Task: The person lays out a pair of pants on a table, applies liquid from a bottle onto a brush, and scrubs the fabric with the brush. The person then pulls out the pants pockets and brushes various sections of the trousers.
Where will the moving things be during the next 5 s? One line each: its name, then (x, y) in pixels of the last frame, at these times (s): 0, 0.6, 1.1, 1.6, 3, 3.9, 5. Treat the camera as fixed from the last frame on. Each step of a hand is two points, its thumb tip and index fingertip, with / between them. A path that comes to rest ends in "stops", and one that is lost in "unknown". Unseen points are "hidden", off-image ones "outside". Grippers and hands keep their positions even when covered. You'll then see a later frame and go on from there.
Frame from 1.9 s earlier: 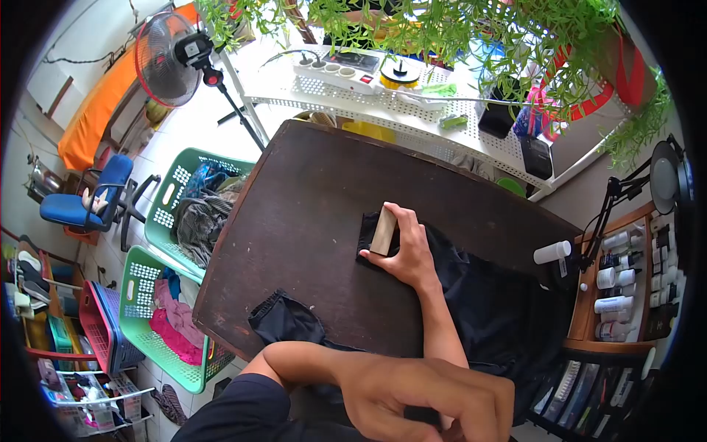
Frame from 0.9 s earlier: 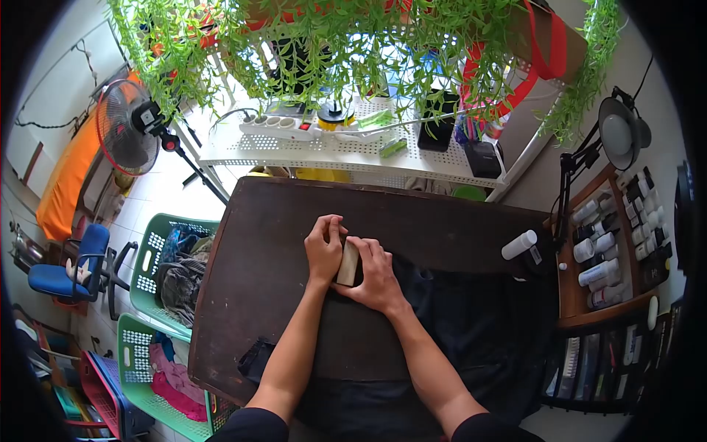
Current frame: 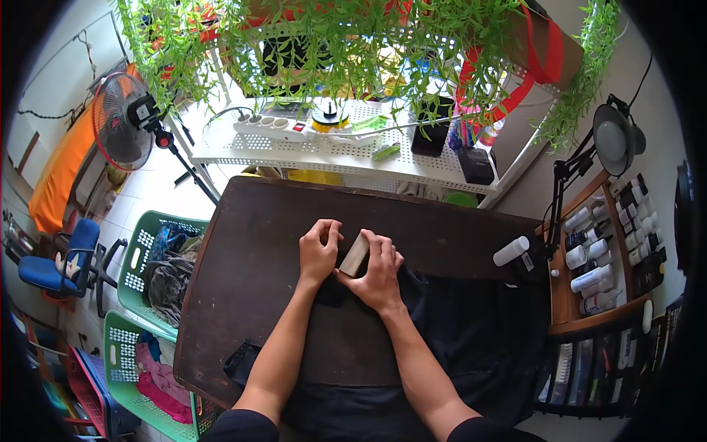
wooden scrub brush: (355, 255) (352, 258) (343, 267) stops
right hand: (337, 275)/(357, 234) (333, 281)/(352, 237) (329, 285)/(346, 238) (330, 286)/(343, 240) stops

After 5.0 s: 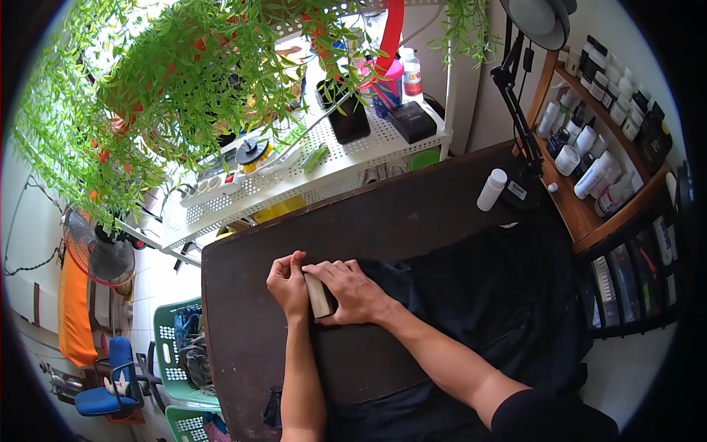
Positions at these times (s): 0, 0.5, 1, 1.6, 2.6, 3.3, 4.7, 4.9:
left hand: (295, 257)/(298, 257) (291, 255)/(297, 256) (289, 255)/(294, 256) (285, 254)/(293, 255) (281, 257)/(289, 256) (280, 257)/(288, 261) (278, 256)/(282, 256) (275, 256)/(281, 252)

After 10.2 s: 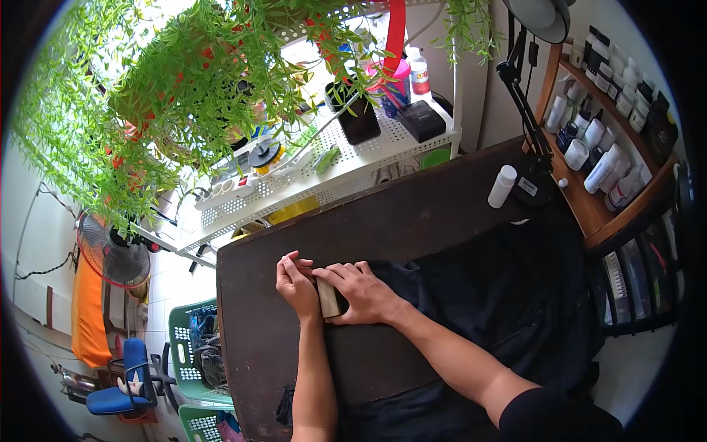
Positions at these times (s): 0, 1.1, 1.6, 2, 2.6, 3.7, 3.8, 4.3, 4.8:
wooden scrub brush: (329, 296) (329, 297) (331, 283) (349, 239) (543, 299) (513, 292) (513, 290) (504, 254) (538, 223)
black pants: (494, 315) (494, 315) (494, 315) (494, 315) (468, 334) (445, 317) stops
left hand: (283, 259)/(297, 253) (284, 259)/(298, 254) (287, 266)/(300, 260) (302, 255)/(309, 253) (344, 330)/(334, 307) (280, 377)/(262, 357) (280, 376)/(261, 357) (277, 385)/(258, 367) (347, 322)/(347, 324)
right hand: (330, 315)/(317, 272) (332, 314)/(318, 272) (332, 306)/(327, 264) (329, 257)/(365, 222) (522, 318)/(544, 276) (494, 304)/(520, 267) (494, 303)/(522, 267) (489, 266)/(514, 228) (552, 222)/(528, 206)

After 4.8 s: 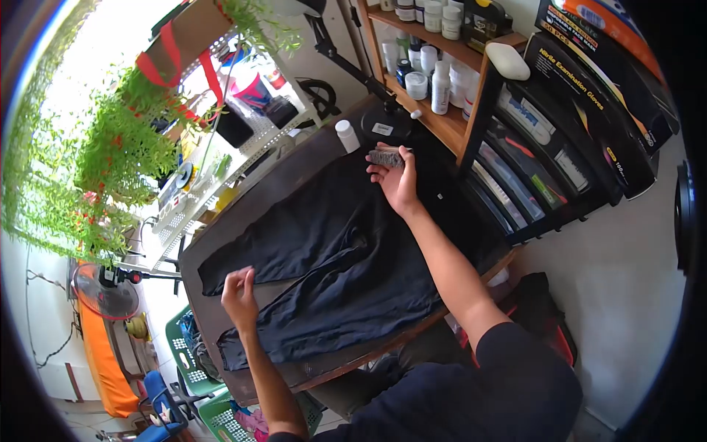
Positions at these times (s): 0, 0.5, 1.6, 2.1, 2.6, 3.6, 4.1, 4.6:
wooden scrub brush: (386, 158) (393, 151) (378, 159) (374, 161) (370, 169) (397, 231) (414, 250) (414, 248)
white plastic bottle: (347, 136) (345, 134) (349, 161) (312, 147) stops
left hand: (248, 273)/(251, 275) (353, 135)/(331, 121) (358, 169)/(350, 154) (316, 144)/(308, 136) (319, 218)/(307, 202) (327, 300)/(306, 279) unknown
right hand: (396, 153)/(376, 146) (413, 143)/(383, 138) (390, 150)/(374, 143) (382, 150)/(367, 144) (371, 166)/(366, 153) (385, 239)/(390, 210) (398, 273)/(393, 246) (408, 244)/(416, 217)

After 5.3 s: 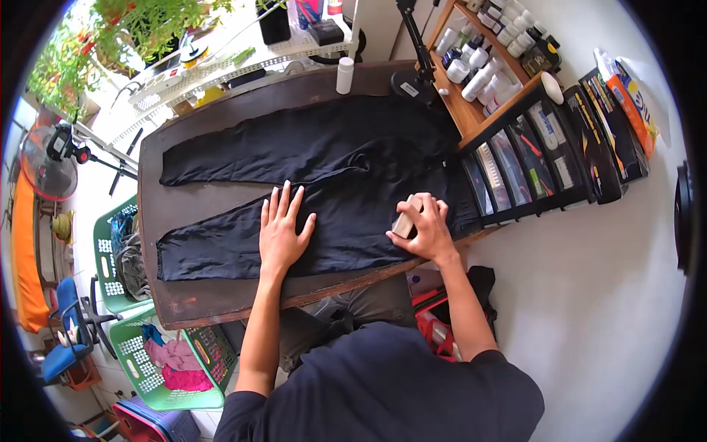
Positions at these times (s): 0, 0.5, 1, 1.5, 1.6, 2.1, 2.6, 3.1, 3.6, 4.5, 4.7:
wooden scrub brush: (405, 221) (452, 216) (435, 238) (416, 236) (396, 248) (375, 197) (319, 210) (373, 201) (336, 202) (286, 236) (288, 204)
right hand: (404, 214)/(416, 195) (426, 225)/(439, 210) (415, 250)/(424, 233) (401, 243)/(409, 224) (383, 262)/(384, 242) (361, 207)/(367, 186) (310, 226)/(307, 205) (360, 211)/(367, 187) (321, 216)/(326, 189) (276, 238)/(273, 211) (273, 231)/(271, 203)

